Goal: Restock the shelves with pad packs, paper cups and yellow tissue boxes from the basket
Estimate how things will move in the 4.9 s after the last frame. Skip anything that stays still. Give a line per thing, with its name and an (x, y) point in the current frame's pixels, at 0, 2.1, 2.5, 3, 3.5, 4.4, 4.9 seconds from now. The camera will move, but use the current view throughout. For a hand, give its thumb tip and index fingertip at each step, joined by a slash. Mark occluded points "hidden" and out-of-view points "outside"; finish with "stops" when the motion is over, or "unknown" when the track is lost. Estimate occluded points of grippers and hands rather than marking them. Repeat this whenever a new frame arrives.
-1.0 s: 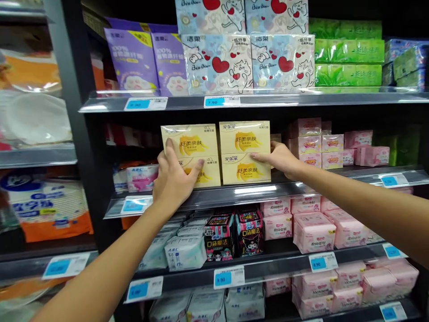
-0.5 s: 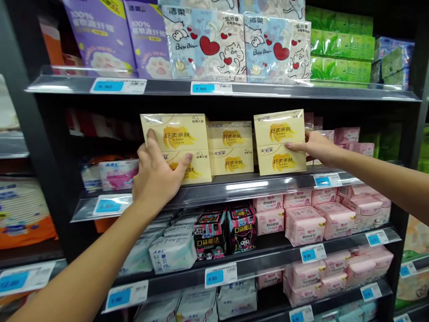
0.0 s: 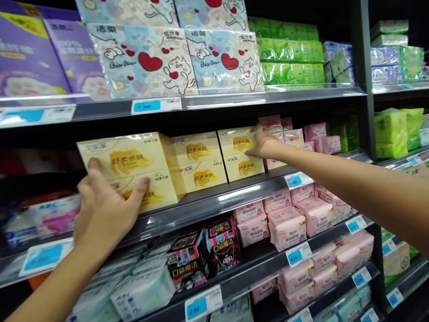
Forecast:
yellow tissue box pack: (129, 174) (192, 162) (209, 157) (208, 158) (248, 151) stops
yellow tissue box pack: (241, 153) (229, 150) hidden hidden hidden hidden hidden
left hand: (150, 177)/(95, 159) (161, 198)/(159, 169) (172, 210)/(188, 186) (174, 213)/(186, 187) (175, 212)/(187, 187) (200, 159)/(178, 129) (193, 162)/(172, 136)
right hand: (246, 155)/(251, 131) (180, 164)/(206, 123) (190, 159)/(208, 117) (172, 166)/(188, 119) (221, 156)/(229, 118) (236, 162)/(231, 124) (238, 162)/(232, 125)

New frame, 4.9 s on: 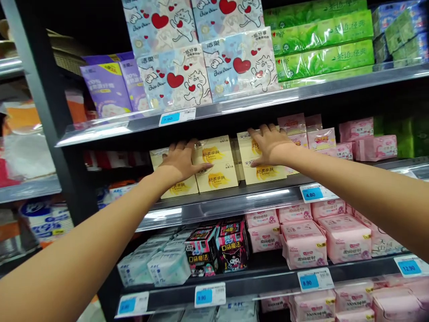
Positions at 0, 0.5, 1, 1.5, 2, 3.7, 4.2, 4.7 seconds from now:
right hand: (252, 166)/(248, 128) (252, 166)/(248, 128) (252, 166)/(248, 128) (247, 166)/(244, 130) (245, 166)/(242, 129) (220, 150)/(230, 127) (208, 154)/(212, 135) (208, 154)/(213, 135)

